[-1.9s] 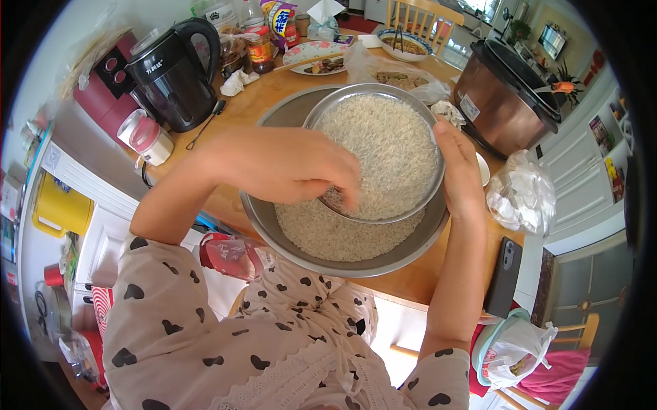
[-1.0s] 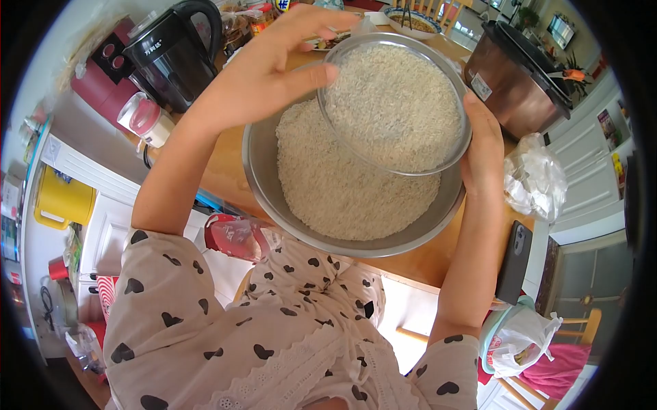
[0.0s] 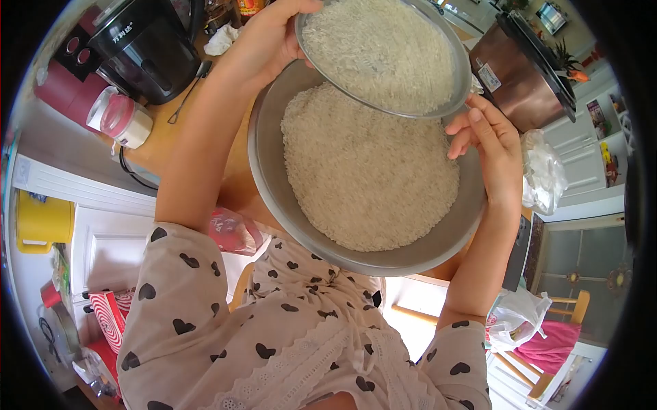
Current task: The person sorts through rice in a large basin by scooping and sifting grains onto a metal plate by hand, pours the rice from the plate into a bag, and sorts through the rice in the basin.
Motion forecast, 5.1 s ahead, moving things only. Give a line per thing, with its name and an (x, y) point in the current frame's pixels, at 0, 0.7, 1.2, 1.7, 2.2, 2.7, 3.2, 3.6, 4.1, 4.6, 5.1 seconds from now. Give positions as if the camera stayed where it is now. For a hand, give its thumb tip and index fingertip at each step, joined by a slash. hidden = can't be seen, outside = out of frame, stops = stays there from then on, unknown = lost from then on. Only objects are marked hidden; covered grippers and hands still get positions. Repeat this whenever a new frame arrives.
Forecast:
round metal plate: (384, 49) (397, 84) (406, 105) (387, 98) (381, 102) (373, 92) (363, 74) (362, 73) (358, 75) (357, 78) (355, 85)
left hand: (319, 4)/outside (344, 45)/(360, 59) (307, 10)/(327, 27) (315, 16)/(332, 44) (329, 31)/(328, 63) (311, 31)/(322, 37) (303, 25)/(314, 25) (301, 22)/(307, 24) (295, 21)/(301, 21) (298, 25)/(305, 24) (308, 28)/(317, 35)
right hand: (475, 109)/(457, 95) (471, 93)/(448, 90) (472, 123)/(454, 122) (463, 119)/(444, 122) (462, 114)/(440, 113) (466, 96)/(442, 100) (458, 153)/(443, 134) (446, 155)/(431, 139) (413, 189)/(409, 175) (369, 244)/(372, 228) (382, 94)/(364, 96)

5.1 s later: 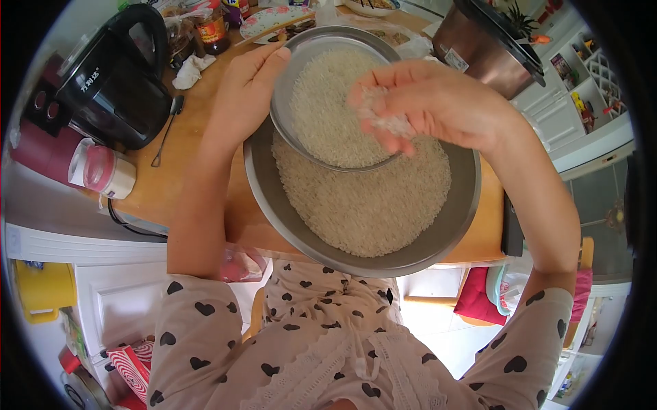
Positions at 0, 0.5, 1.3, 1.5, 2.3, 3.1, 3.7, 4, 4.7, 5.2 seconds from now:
round metal plate: (339, 98) (344, 97) (344, 99) (344, 98) (343, 94) (341, 84) (341, 87) stops
left hand: (285, 49)/(291, 54) (282, 50)/(294, 53) (283, 50)/(294, 52) (283, 50)/(291, 52) (278, 47)/(288, 50) (273, 44)/(285, 43) (274, 45)/(286, 40) (276, 46)/(286, 41) (276, 46)/(287, 46) (275, 46)/(287, 47)
right hand: (376, 108)/(356, 112) (375, 24)/(341, 30) outside (404, 2)/outside (425, 181)/(405, 176) (391, 191)/(383, 187) (355, 243)/(350, 236) (368, 187)/(363, 208) outside/(347, 3) outside

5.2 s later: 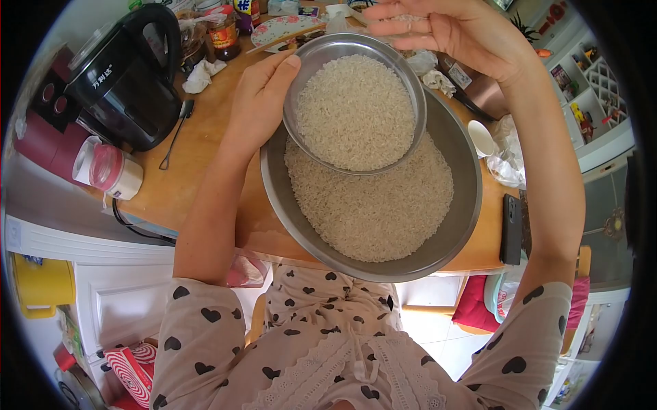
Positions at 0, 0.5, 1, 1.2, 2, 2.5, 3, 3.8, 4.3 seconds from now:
right hand: outside/(376, 1) (423, 112)/(397, 110) (366, 219)/(345, 201) (394, 239)/(374, 242) (375, 256)/(375, 233) (393, 186)/(379, 190) (396, 20)/(369, 23) (447, 179)/(431, 168) (420, 192)/(406, 184)

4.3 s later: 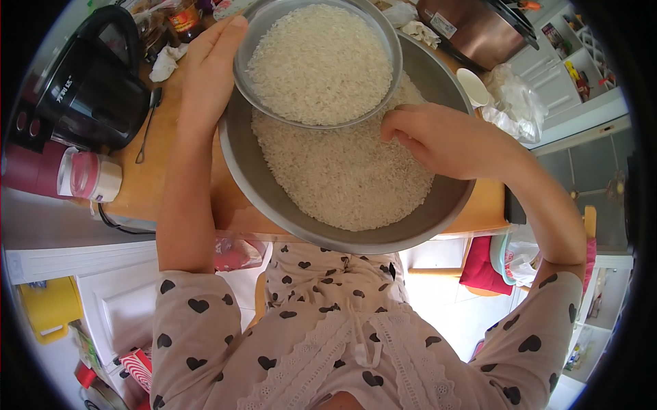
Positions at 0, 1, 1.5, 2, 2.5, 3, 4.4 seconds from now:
right hand: (408, 147)/(391, 140) (366, 160)/(365, 181) outside (417, 92)/(402, 109) (371, 175)/(370, 146) (342, 208)/(341, 217) (399, 156)/(385, 127)

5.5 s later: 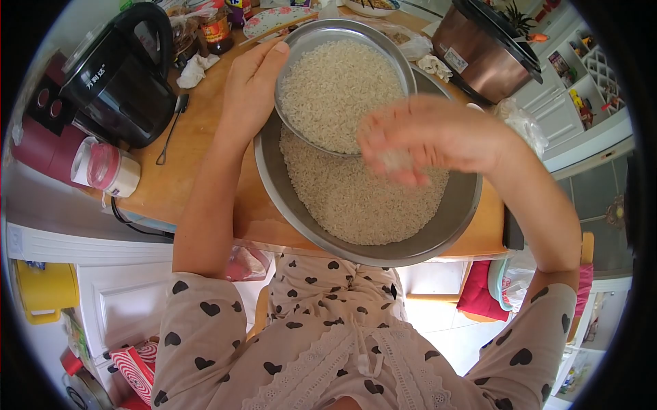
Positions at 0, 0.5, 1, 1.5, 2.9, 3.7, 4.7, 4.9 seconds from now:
right hand: (374, 146)/(372, 163) outside/(378, 2) (401, 192)/(393, 168) (343, 237)/(346, 223) (446, 105)/(438, 125) (379, 93)/(376, 85) (493, 94)/(489, 91) (492, 89)/(488, 85)

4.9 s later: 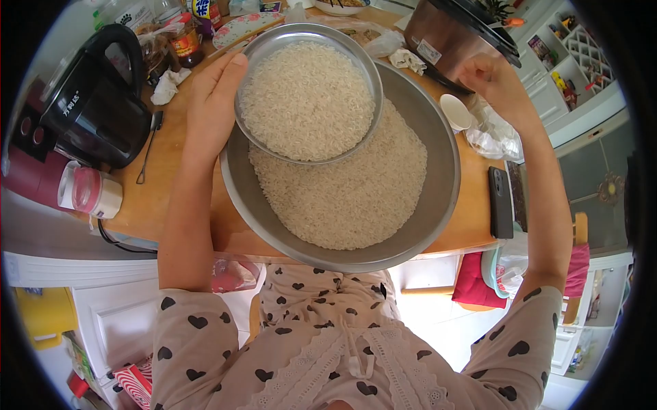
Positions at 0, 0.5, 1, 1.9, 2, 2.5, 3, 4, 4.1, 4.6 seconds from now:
right hand: (465, 78)/(461, 74) (342, 123)/(340, 108) (307, 72)/(309, 68) (406, 196)/(393, 185) (396, 203)/(380, 194) (397, 184)/(379, 178) (358, 236)/(360, 216) outside/(289, 15) outside outside

